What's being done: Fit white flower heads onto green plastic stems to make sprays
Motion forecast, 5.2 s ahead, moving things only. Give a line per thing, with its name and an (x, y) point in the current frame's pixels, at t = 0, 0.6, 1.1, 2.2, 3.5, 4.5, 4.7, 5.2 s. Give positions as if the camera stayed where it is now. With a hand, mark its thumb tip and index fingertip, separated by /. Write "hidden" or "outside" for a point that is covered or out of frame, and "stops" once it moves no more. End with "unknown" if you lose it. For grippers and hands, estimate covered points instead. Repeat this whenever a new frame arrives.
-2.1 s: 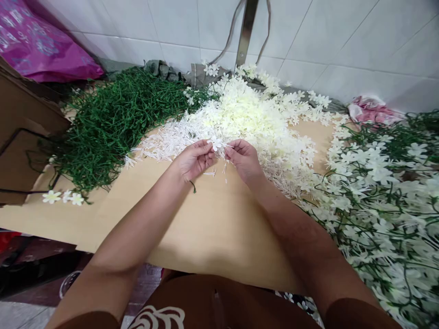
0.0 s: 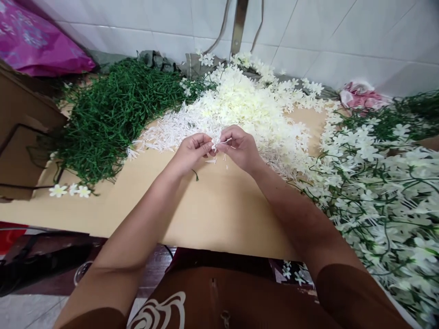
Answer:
green plastic stem: (195, 174) (192, 169) (190, 162) (198, 201) (193, 205) (207, 182) (210, 177) (212, 198)
white flower head: (215, 144) (221, 170) (212, 183) (214, 176) (211, 184) (215, 181) (223, 173) (231, 186)
left hand: (223, 143)/(214, 147) (187, 156)/(184, 156) (172, 180)/(182, 178) (214, 177)/(206, 180) (213, 183)/(206, 185) (209, 181)/(208, 179) (205, 209)/(208, 191) (207, 192)/(207, 194)
right hand: (214, 148)/(223, 145) (220, 176)/(226, 173) (212, 187)/(217, 183) (215, 181)/(220, 179) (204, 188)/(216, 185) (211, 184)/(219, 180) (220, 176)/(228, 174) (230, 190)/(238, 188)

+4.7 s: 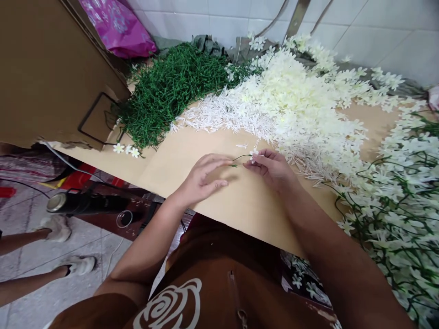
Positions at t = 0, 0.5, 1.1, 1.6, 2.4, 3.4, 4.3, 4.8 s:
green plastic stem: (240, 156) (238, 176) (228, 178) (228, 176) (228, 176) (228, 176) (223, 177) (231, 175)
white flower head: (254, 156) (259, 170) (252, 171) (252, 170) (252, 170) (252, 170) (232, 181) (243, 186)
left hand: (232, 181)/(237, 166) (237, 168)/(234, 172) (226, 159)/(226, 156) (240, 110)/(239, 111) (247, 145)/(244, 145) (251, 151)/(246, 148) (226, 156)/(227, 158) (250, 156)/(242, 156)
right hand: (252, 155)/(258, 158) (259, 170)/(266, 173) (251, 140)/(249, 143) (275, 141)/(276, 142) (256, 148)/(255, 150) (252, 150)/(253, 152) (246, 152)/(252, 154) (252, 153)/(252, 157)

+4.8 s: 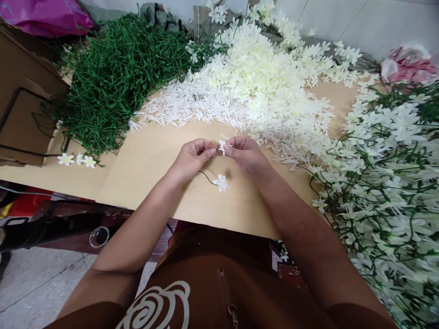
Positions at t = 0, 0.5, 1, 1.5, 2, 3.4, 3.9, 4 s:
green plastic stem: (205, 175) (201, 177) (202, 172) (203, 172) (197, 178) hidden hidden hidden
white flower head: (221, 183) (213, 187) (219, 184) (218, 184) (208, 188) hidden hidden hidden
white flower head: (222, 146) (216, 152) (213, 154) (219, 149) (215, 155) hidden hidden hidden
left hand: (222, 150)/(215, 151) (218, 153)/(214, 154) (218, 151)/(210, 152) (217, 145)/(209, 155) (218, 150)/(210, 163) (219, 147)/(220, 156) (217, 151)/(219, 160) (218, 151)/(219, 160)
right hand: (223, 147)/(226, 151) (212, 152)/(221, 153) (209, 156)/(218, 156) (215, 150)/(223, 149) (212, 157)/(220, 154) unknown

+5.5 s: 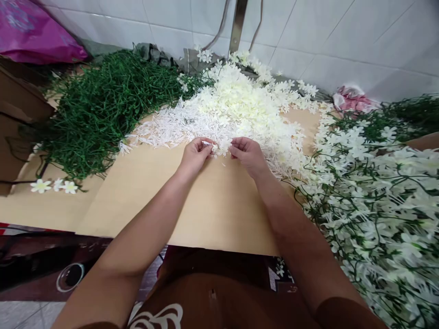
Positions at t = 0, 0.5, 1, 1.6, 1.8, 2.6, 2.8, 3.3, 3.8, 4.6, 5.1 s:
white flower head: (223, 147) (220, 147) (221, 147) (220, 151) (222, 149) (219, 149) (218, 154) (212, 153) (213, 153) (210, 158) (209, 157)
left hand: (215, 146)/(212, 144) (210, 148)/(206, 149) (214, 150)/(212, 148) (222, 149)/(213, 149) (222, 146)/(214, 146) (215, 147)/(213, 151) (215, 149)/(214, 154) (213, 148)/(210, 152) (214, 149)/(211, 153) (107, 129)/(110, 127) (93, 79)/(95, 81)
right hand: (224, 148)/(231, 145) (219, 147)/(229, 146) (217, 149)/(223, 147) (217, 152)/(220, 152) (215, 149)/(222, 150) (219, 149)/(225, 139) (216, 154)/(219, 148) (215, 156)/(214, 154) (212, 157)/(214, 156) (213, 161)/(217, 162) (211, 158)/(218, 157)

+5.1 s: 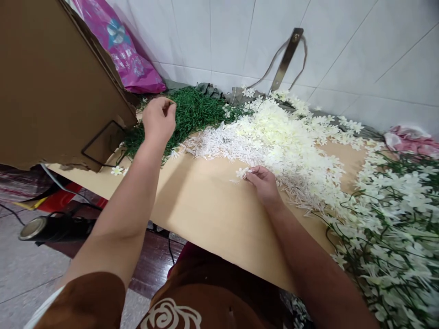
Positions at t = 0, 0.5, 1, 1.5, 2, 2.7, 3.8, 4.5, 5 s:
white flower head: (241, 173) (250, 173) (245, 173) (251, 174) (249, 174) (246, 179) stops
green plastic stem: hidden (234, 162) (220, 163) (227, 190) (223, 191) (222, 192) (225, 193) (220, 190) (221, 187)
green plastic stem: hidden (262, 158) (255, 160) (260, 162) (258, 162) (254, 163) (251, 161) (254, 162) (258, 162)
left hand: (176, 107)/(176, 108) (243, 162)/(240, 166) (226, 147)/(227, 153) (249, 170)/(241, 181) (249, 177)/(240, 185) (250, 180)/(239, 186) (250, 179)/(240, 185) (245, 176)/(239, 180) (231, 170)/(229, 175)
right hand: (244, 173)/(249, 174) (260, 166)/(263, 167) (255, 169)/(259, 171) (254, 170)/(257, 171) (249, 173)/(255, 176) (243, 185)/(249, 182) (240, 180)/(247, 181) (246, 184)/(253, 183) (245, 159)/(244, 160)

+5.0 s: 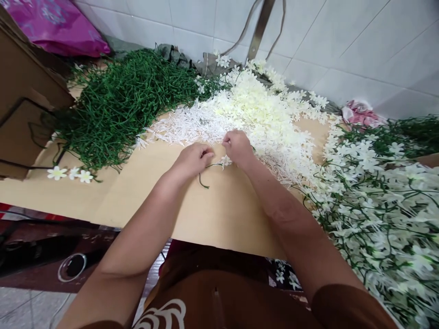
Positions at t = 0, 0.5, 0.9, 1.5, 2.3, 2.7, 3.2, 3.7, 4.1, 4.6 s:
white flower head: (225, 162) (225, 162) (225, 162) (225, 162) (225, 162) (225, 162) (225, 162) (225, 162) (232, 172) (234, 181)
green plastic stem: (201, 174) (201, 174) (201, 174) (201, 174) (201, 174) (201, 174) (201, 174) (209, 170) (210, 167) (222, 179)
white flower head: hidden hidden hidden (226, 153) (229, 155) (230, 155) (232, 155) (238, 152) (236, 156) (234, 154)
left hand: (213, 156)/(211, 161) (205, 144)/(207, 142) (225, 155)/(223, 154) (222, 153)/(222, 153) (234, 158)/(233, 152) (234, 159)/(233, 152) (231, 157)/(234, 147) (199, 186)/(208, 186) (203, 160)/(203, 161) (230, 158)/(226, 158)
right hand: (226, 142)/(225, 144) (245, 148)/(247, 146) (254, 143)/(252, 143) (232, 157)/(232, 157) (233, 155)/(239, 155) (231, 157)/(237, 158) (227, 157)/(231, 158) (241, 157)/(239, 157) (239, 158)/(239, 159) (234, 159)/(234, 160)

